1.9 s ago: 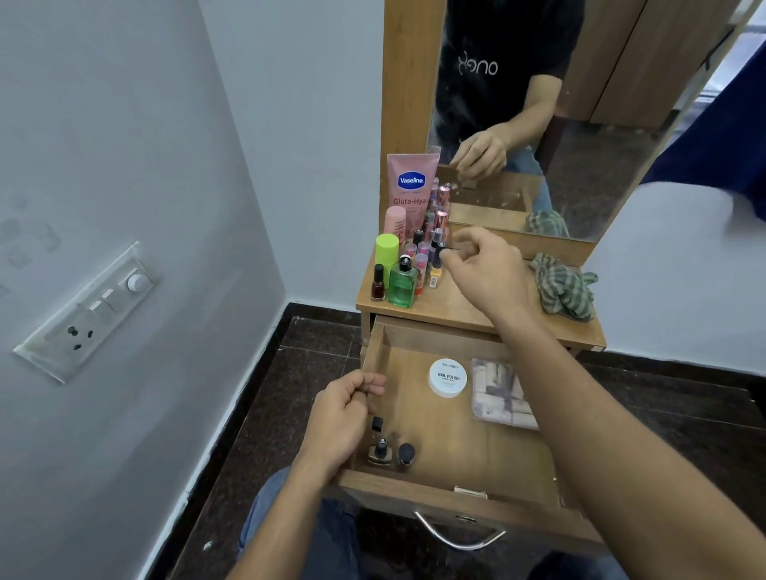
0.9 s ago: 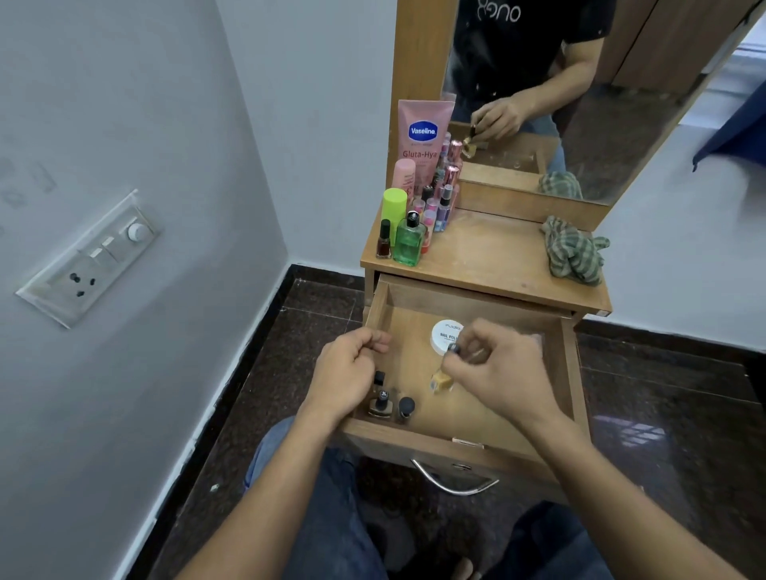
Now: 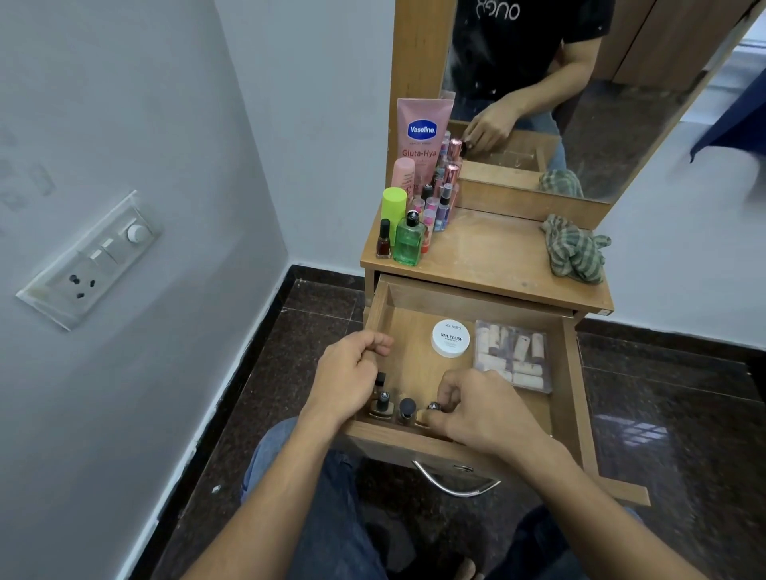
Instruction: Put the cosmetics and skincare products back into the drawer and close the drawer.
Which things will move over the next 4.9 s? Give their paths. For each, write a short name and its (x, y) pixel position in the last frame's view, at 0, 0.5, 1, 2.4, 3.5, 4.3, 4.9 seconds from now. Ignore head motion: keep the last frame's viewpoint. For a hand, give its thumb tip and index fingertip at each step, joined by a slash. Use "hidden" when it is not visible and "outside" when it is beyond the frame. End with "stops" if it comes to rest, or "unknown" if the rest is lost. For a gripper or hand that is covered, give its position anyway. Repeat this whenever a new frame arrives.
green glass bottle: (408, 240) (408, 240) (406, 241) (460, 424) stops
lime green plastic bottle: (394, 208) (394, 208) (394, 208) (394, 208) (380, 206) (501, 315) (499, 423)
right hand: (424, 413)/(447, 411) (408, 220)/(412, 197) (405, 232)/(405, 210) (457, 432)/(461, 410) (379, 189)/(392, 181) (502, 307)/(512, 286) (493, 421)/(500, 405)

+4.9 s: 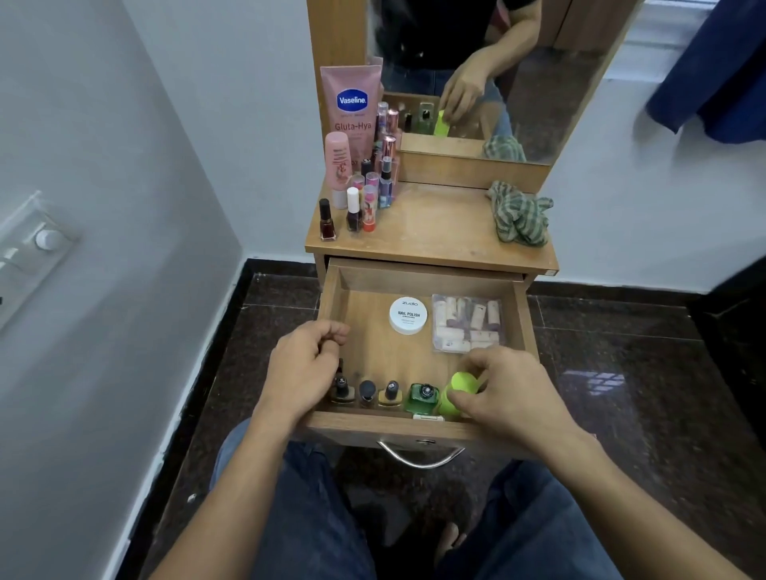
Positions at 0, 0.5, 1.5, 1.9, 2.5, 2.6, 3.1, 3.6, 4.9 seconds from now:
lime green plastic bottle: (457, 393) (456, 395) (424, 395) stops
red and pink lip balm: (370, 208) (370, 208) (371, 214) (368, 338) (351, 364) stops
dark nail polish with white cap: (353, 210) (353, 210) (353, 210) (353, 210) (353, 210) (353, 210) (353, 210) (350, 214) (370, 368)
left hand: (328, 341)/(350, 327) (328, 342)/(350, 327) (327, 342)/(350, 328) (312, 343)/(342, 326) stops
right hand: (451, 392)/(458, 375) (441, 399)/(457, 365) (375, 190)/(377, 186) (368, 334)/(370, 329) (355, 362)/(352, 358) (352, 364)/(351, 360) (348, 310)/(350, 295) (352, 192)/(346, 183) (362, 364)/(372, 364)

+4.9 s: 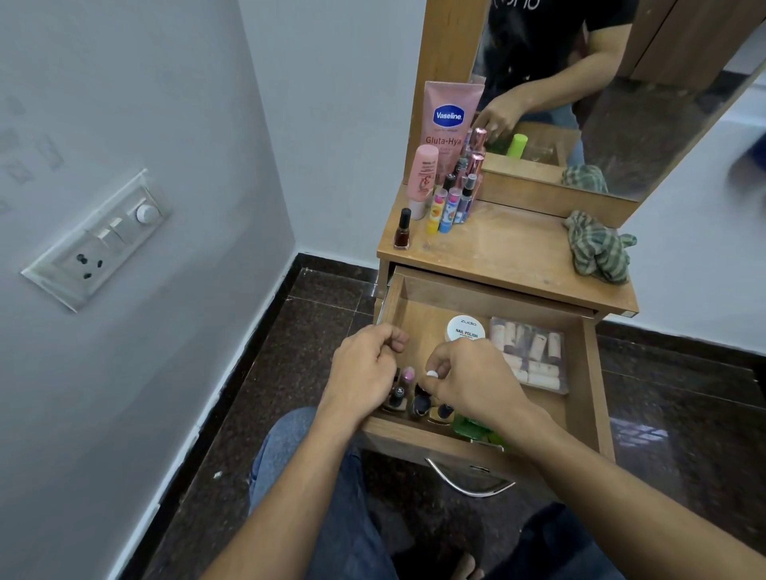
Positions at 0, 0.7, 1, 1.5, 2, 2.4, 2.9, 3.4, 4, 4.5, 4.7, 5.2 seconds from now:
dark red nail polish with black cap: (402, 231) (402, 231) (402, 233) (437, 260) (448, 387) (438, 397) stops
yellow lip balm with pink cap: (436, 212) (436, 212) (436, 212) (436, 212) (436, 212) (436, 212) (436, 212) (435, 195) (432, 217) (465, 372) (468, 394) (462, 401)
right hand: (420, 377)/(430, 379) (431, 279)/(440, 276) (403, 206)/(407, 188) (439, 248)/(443, 250) (448, 376)/(449, 369) (445, 385)/(448, 387) (448, 255)/(451, 254) (433, 197)/(439, 195) (432, 206)/(435, 191) (466, 361)/(472, 355) (465, 380)/(472, 379) (456, 389)/(465, 386)

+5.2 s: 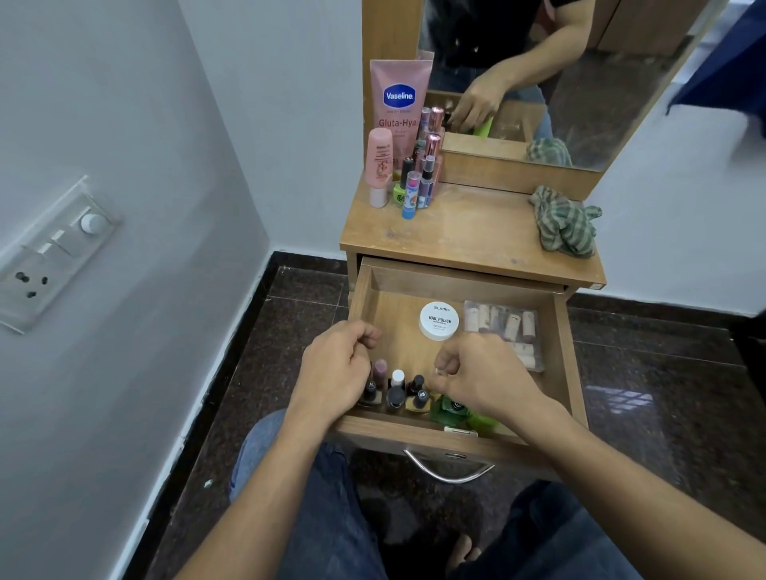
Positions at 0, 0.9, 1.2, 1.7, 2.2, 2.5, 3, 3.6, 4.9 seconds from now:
blue lip balm with purple cap: (410, 195) (407, 196) (407, 200) (454, 347) (454, 377) (457, 378) (455, 384) stops
slim purple bottle with black cap: (425, 185) (425, 185) (425, 185) (425, 185) (425, 185) (425, 185) (425, 185) (424, 181) (470, 385)
right hand: (429, 377)/(438, 373) (406, 174)/(413, 171) (412, 179)/(414, 171) (454, 338)/(463, 335) (445, 374)/(459, 372) (445, 380)/(461, 374) (458, 330)/(472, 337) (423, 158)/(425, 155) (475, 371)/(480, 370)

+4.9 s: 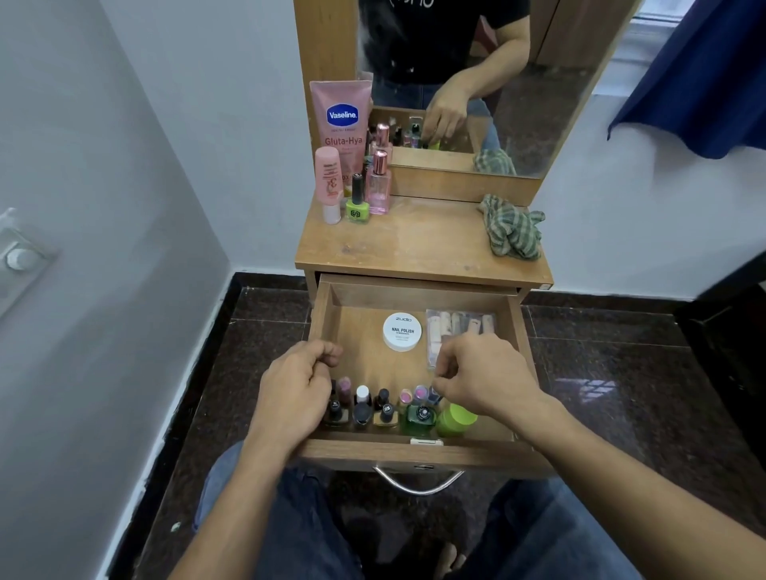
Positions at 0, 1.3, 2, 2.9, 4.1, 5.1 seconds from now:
pink perfume bottle: (378, 187) (378, 184) (397, 197) (343, 356) (334, 363) (334, 362)
left hand: (315, 362)/(342, 352) (317, 363)/(343, 355) (313, 361)/(340, 354) (304, 361)/(323, 344) (304, 357)/(318, 330) (304, 359)/(321, 333)
right hand: (438, 379)/(443, 377) (385, 163)/(374, 140) (398, 178)/(402, 174) (347, 343)/(343, 339) (333, 366)/(327, 355) (365, 190)/(366, 189)

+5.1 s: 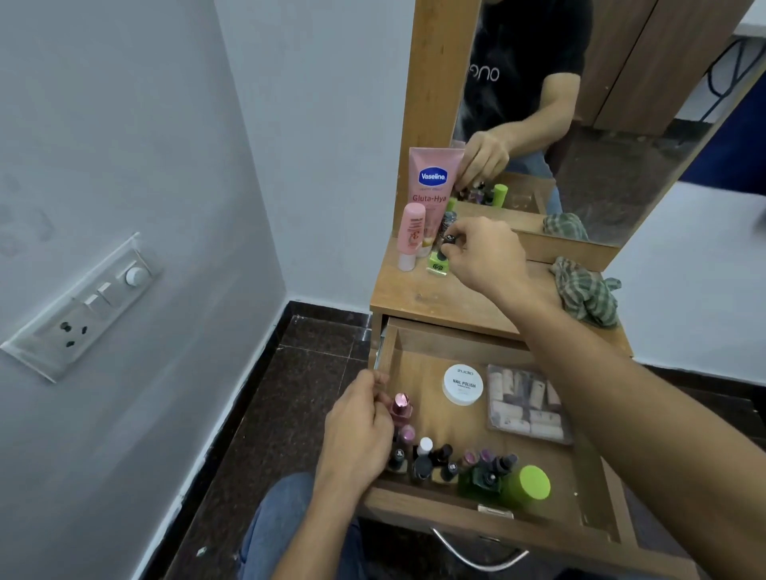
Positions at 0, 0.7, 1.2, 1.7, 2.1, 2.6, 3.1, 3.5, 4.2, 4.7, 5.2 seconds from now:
lime green nail polish with black cap: (440, 258) (427, 421) stops
small glass vial with patterned cap: (448, 224) (448, 224) (448, 224) (448, 224) (446, 236) (454, 293) (465, 416) (453, 432) stops
right hand: (447, 245)/(447, 244) (432, 414)/(439, 410) (432, 421)/(427, 413) (470, 252)/(470, 239) (447, 227)/(447, 225) (457, 286)/(460, 285) (466, 411)/(468, 411) (453, 423)/(451, 422) (440, 256)/(434, 232) (419, 221)/(407, 198) (424, 227)/(418, 206)

